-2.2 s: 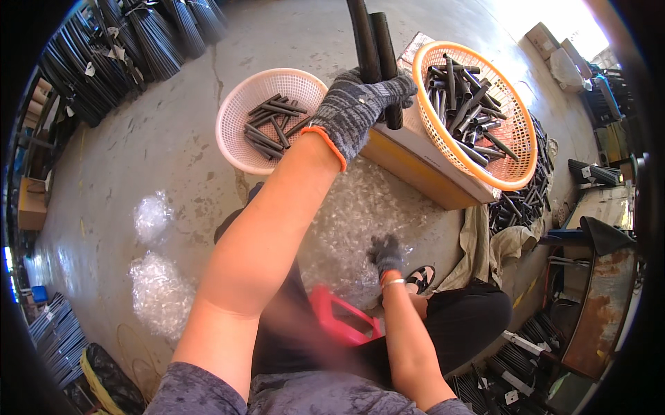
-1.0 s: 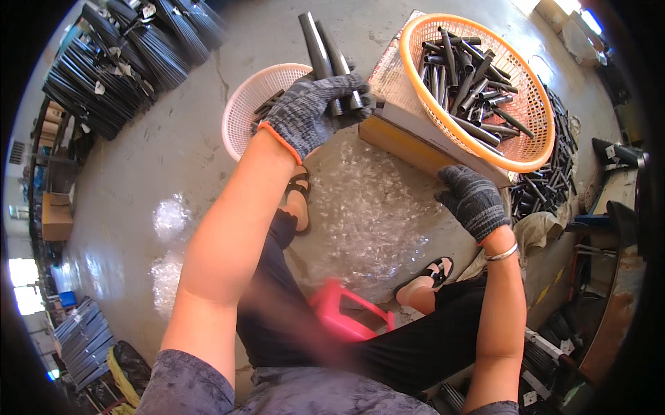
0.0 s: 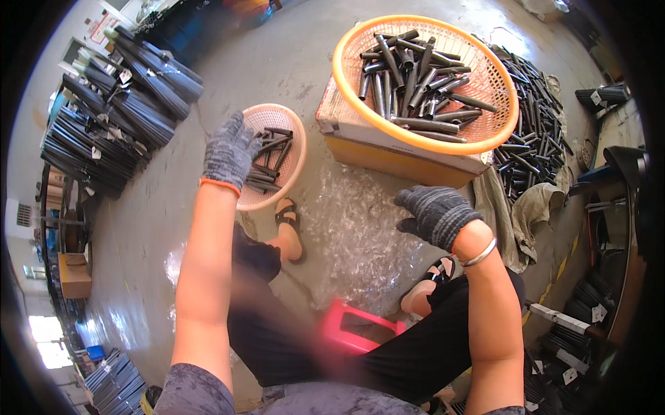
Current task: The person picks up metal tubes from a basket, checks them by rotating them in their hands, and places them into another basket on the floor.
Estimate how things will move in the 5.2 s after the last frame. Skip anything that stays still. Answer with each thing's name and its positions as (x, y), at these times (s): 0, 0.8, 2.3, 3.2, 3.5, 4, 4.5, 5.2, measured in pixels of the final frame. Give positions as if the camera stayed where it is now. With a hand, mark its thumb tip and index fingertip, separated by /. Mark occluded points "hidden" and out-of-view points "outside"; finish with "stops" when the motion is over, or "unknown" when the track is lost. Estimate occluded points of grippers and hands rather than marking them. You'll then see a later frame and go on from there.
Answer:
pair of black tubes: hidden hidden (351, 170) (343, 189) (351, 225) (344, 236) (339, 237) (333, 230)
left hand: (231, 124)/(241, 112) (428, 94)/(422, 83) (323, 161)/(333, 145) (360, 194)/(369, 177) (364, 232)/(371, 218) (362, 242)/(362, 238) (349, 238)/(356, 226) (346, 235)/(351, 224)
right hand: (405, 225)/(405, 204) (394, 204)/(389, 200) (379, 198)/(390, 133) (348, 237)/(341, 213) (363, 237)/(360, 159) (385, 203)/(382, 193) (372, 235)/(352, 173) (378, 197)/(374, 191)

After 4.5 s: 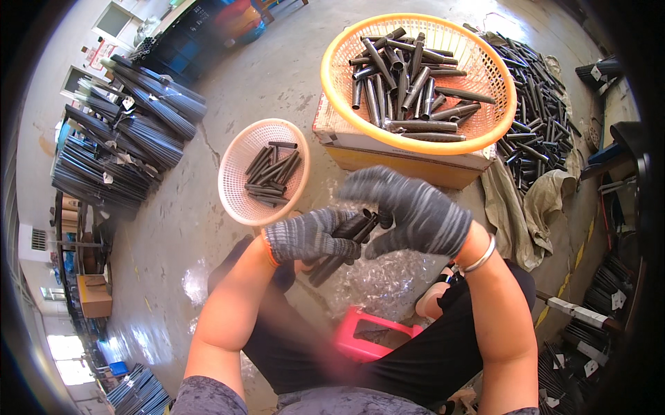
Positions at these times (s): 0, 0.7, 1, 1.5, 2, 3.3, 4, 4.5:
pair of black tubes: (344, 248) (337, 242) (336, 239) (336, 240) (336, 231) (310, 238) (257, 191) (288, 203)
clear plastic film strip: hidden hidden hidden hidden (376, 176) (365, 190) hidden hidden
left hand: (354, 249)/(361, 236) (350, 247)/(355, 235) (350, 244)/(355, 234) (351, 247)/(358, 234) (349, 238)/(361, 222) (310, 262)/(338, 222) (255, 168)/(277, 158) (292, 182)/(314, 167)
right hand: (373, 246)/(346, 187) (377, 208)/(373, 202) (369, 226)/(363, 194) (371, 208)/(369, 200) (433, 130)/(425, 133) (393, 192)/(400, 186) (453, 235)/(456, 223) (339, 190)/(327, 160)

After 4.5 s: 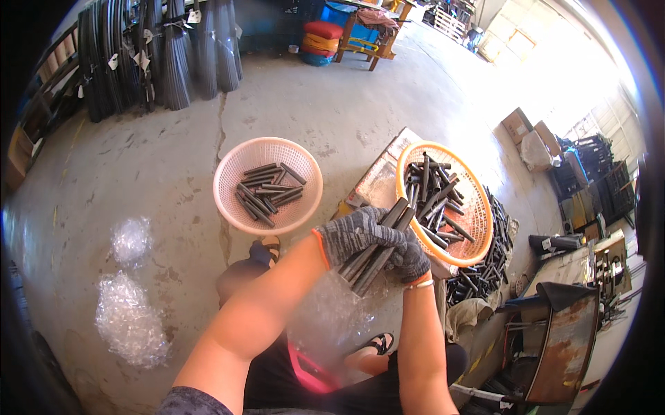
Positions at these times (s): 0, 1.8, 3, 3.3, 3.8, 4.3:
pair of black tubes: (377, 246) (369, 223) (380, 232) (390, 232) (382, 229) (387, 224)
left hand: (404, 238)/(407, 234) (392, 214)/(396, 215) (389, 222)/(391, 225) (399, 228)/(402, 231) (394, 225)/(397, 225) (396, 225)/(399, 225)
right hand: (378, 250)/(381, 226) (352, 295)/(356, 289) (359, 254)/(356, 249) (327, 332)/(330, 328) (364, 249)/(367, 239) (367, 279)/(371, 270)

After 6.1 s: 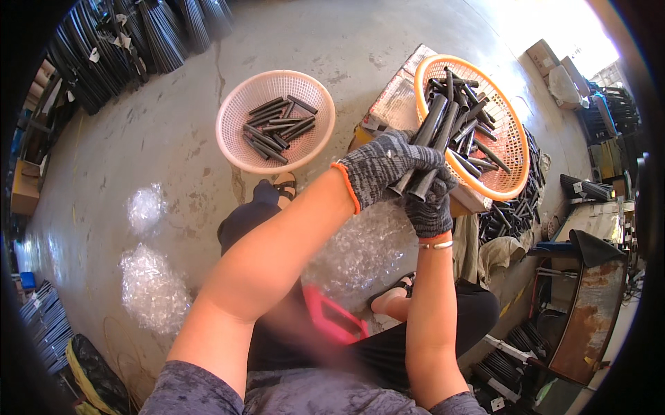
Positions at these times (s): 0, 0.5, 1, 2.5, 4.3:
pair of black tubes: (428, 147) (415, 112) (411, 123) (405, 154) (399, 123)
left hand: (437, 152)/(442, 156) (406, 120)/(415, 121) (423, 135)/(436, 142) (424, 168)/(426, 163) (410, 140)/(419, 140)
right hand: (410, 176)/(411, 164) (375, 243)/(380, 237) (408, 169)/(393, 159) (383, 233)/(382, 232) (375, 255)/(376, 252)

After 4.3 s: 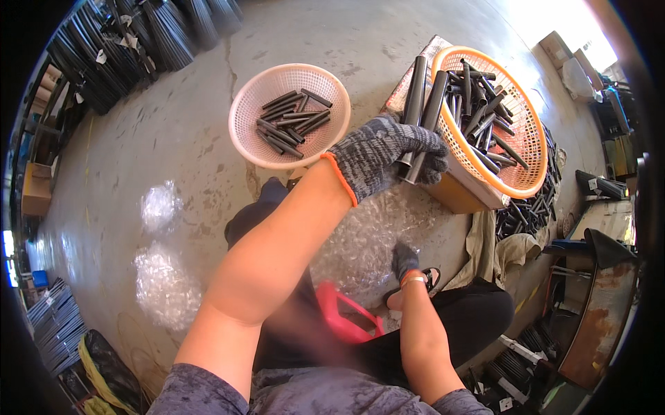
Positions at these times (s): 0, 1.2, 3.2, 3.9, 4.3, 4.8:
pair of black tubes: (421, 119) (429, 110) (445, 123) (461, 200) (474, 194) (496, 208)
left hand: (432, 137)/(442, 137) (432, 139)/(442, 138) (438, 148)/(447, 151) (393, 146)/(392, 117) (352, 190)/(349, 157) (382, 160)/(379, 118)
right hand: (393, 252)/(394, 248) (397, 225)/(403, 215) (397, 214)/(402, 205) (481, 175)/(477, 176) (486, 168)/(481, 166) (514, 184)/(509, 183)

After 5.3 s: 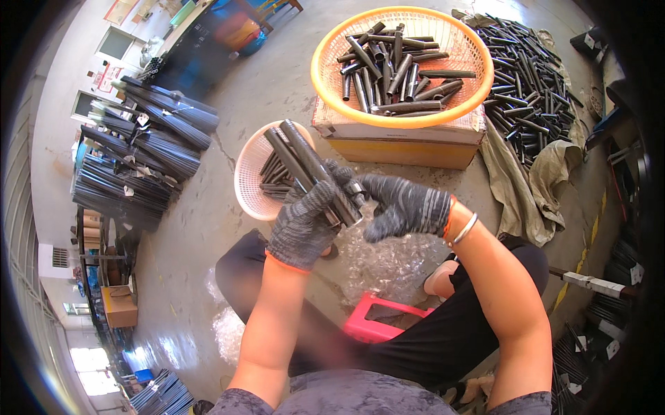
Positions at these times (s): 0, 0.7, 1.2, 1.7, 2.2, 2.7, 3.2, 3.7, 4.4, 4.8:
pair of black tubes: (315, 174) (193, 225) (255, 191) (206, 210) (211, 196) (272, 195) (190, 211) (279, 190) (240, 213) (188, 212)
clear plastic film strip: (366, 211) (354, 190) (332, 204) (332, 186) (320, 191) (331, 195) (341, 198) hidden hidden (331, 191)
left hand: (326, 189)/(336, 168) (203, 217)/(206, 203) (281, 186)/(277, 166) (220, 204)/(220, 188) (204, 196)/(212, 178) (301, 193)/(292, 176) (192, 201)/(198, 192) (310, 191)/(302, 176) (260, 209)/(253, 190) (194, 206)/(194, 191)
right hand: (359, 227)/(349, 200) (413, 180)/(414, 162) (338, 222)/(335, 225) (395, 211)/(385, 169) (354, 198)/(357, 202) (351, 222)/(341, 151) (384, 194)/(389, 188) (335, 229)/(320, 201) (345, 236)/(330, 163) (367, 186)/(376, 197)

